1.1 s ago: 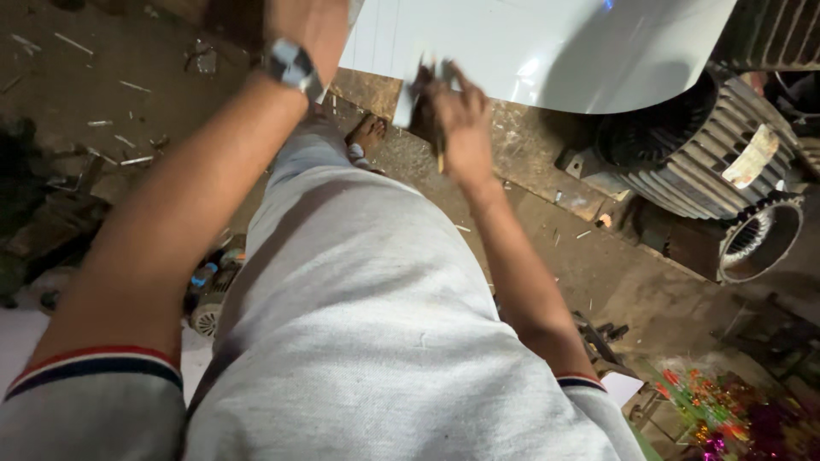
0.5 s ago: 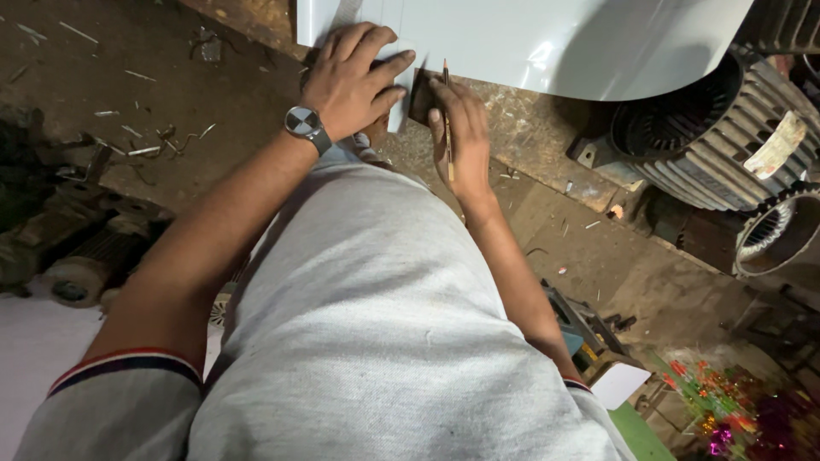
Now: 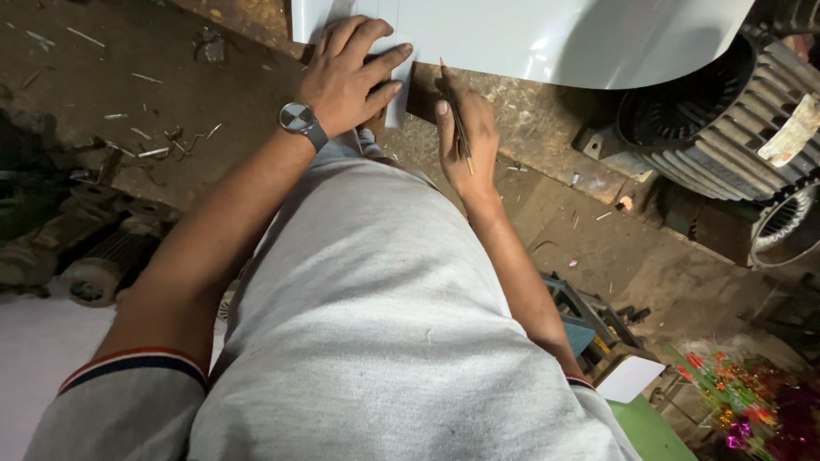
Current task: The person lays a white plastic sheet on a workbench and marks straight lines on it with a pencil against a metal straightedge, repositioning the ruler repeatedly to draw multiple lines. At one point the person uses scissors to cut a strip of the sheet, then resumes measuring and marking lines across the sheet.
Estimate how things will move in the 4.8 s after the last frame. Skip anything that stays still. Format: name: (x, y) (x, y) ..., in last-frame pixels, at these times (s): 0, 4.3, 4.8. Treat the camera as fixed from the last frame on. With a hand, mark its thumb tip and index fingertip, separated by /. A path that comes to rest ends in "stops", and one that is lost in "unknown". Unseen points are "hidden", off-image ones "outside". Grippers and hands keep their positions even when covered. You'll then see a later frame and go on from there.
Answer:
wooden pencil: (457, 118) (440, 72) (442, 67)
long metal ruler: (341, 9) hidden outside
short white plastic strip: (398, 92) outside outside
right hand: (442, 102)/(448, 75) (398, 79)/(440, 28) (398, 76)/(440, 27)

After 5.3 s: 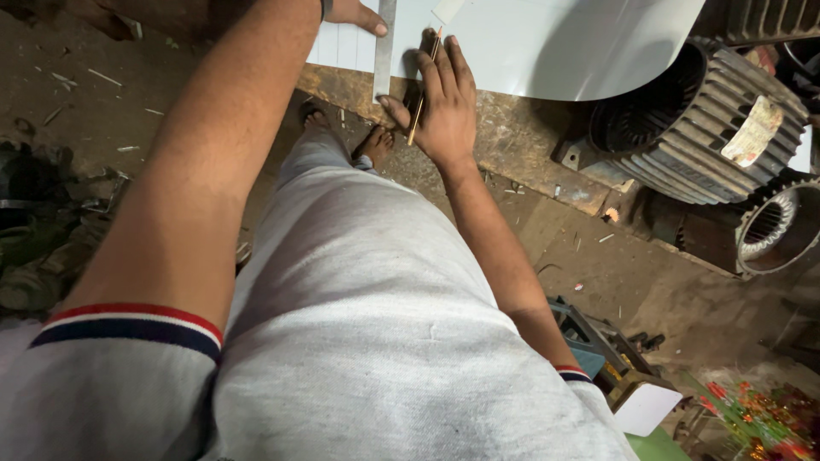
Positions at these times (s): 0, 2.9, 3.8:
wooden pencil: (424, 88) (470, 55) (447, 117)
long metal ruler: (384, 33) hidden (325, 31)
short white plastic strip: (448, 9) hidden (393, 105)
left hand: (384, 37)/(343, 2) (364, 20)/(362, 9) (391, 108)/(394, 68)
right hand: (382, 97)/(421, 54) (468, 26)/outside (433, 103)/(434, 82)

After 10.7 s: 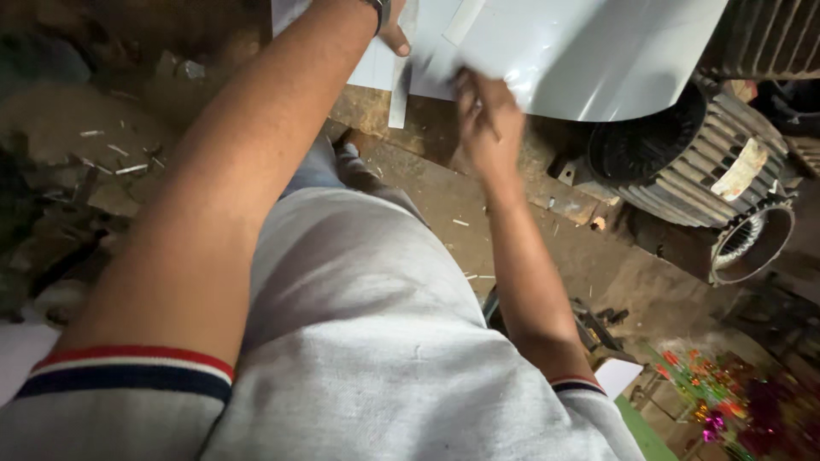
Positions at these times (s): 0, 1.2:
wooden pencil: (484, 108) (447, 158)
long metal ruler: (404, 56) (334, 44)
short white plastic strip: (464, 19) (386, 125)
left hand: (397, 18)/(376, 5) (384, 128)/(390, 92)
right hand: (469, 79)/(467, 58) (430, 135)/(434, 116)

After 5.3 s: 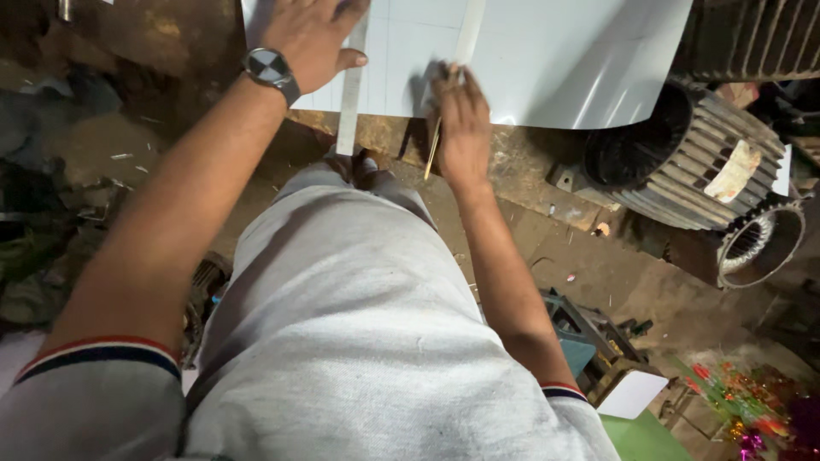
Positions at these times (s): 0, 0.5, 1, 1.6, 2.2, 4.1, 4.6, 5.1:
wooden pencil: (437, 128) (429, 126) (430, 124) (429, 124) (429, 124) hidden (437, 143) (477, 65)
long metal ruler: (354, 70) (394, 75) (399, 76) (396, 74) (398, 86) hidden hidden (356, 109)
short white plastic strip: (470, 31) (469, 43) (469, 43) (469, 43) (469, 43) (469, 43) (469, 43) (433, 98)
right hand: (434, 100)/(442, 70) (392, 132)/(429, 78) stops

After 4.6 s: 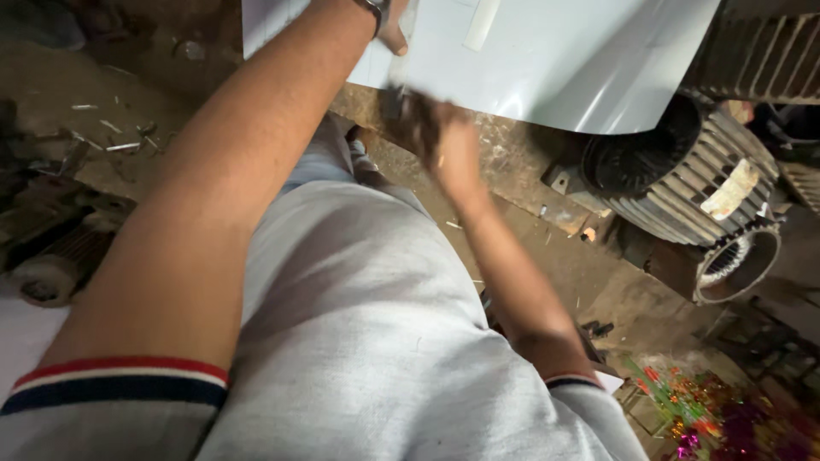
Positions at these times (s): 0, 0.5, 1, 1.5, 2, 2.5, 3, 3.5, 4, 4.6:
wooden pencil: (433, 131) (483, 53) (418, 154) (438, 149) (440, 152) (421, 169) (418, 176) (445, 160) (448, 161) (447, 119)
long metal ruler: hidden (353, 86) (344, 45) stops
short white plastic strip: (482, 23) (436, 80) (398, 127) (404, 114) (405, 118) (405, 107) (402, 111) (397, 120) stops
right hand: (417, 109)/(416, 77) (480, 31)/outside (409, 145)/(406, 127) (427, 134)/(430, 119) (425, 136)/(426, 117) (407, 153)/(407, 142) (399, 149)/(402, 142) (433, 141)/(432, 118) (435, 134)/(436, 119) (429, 99)/(429, 86)

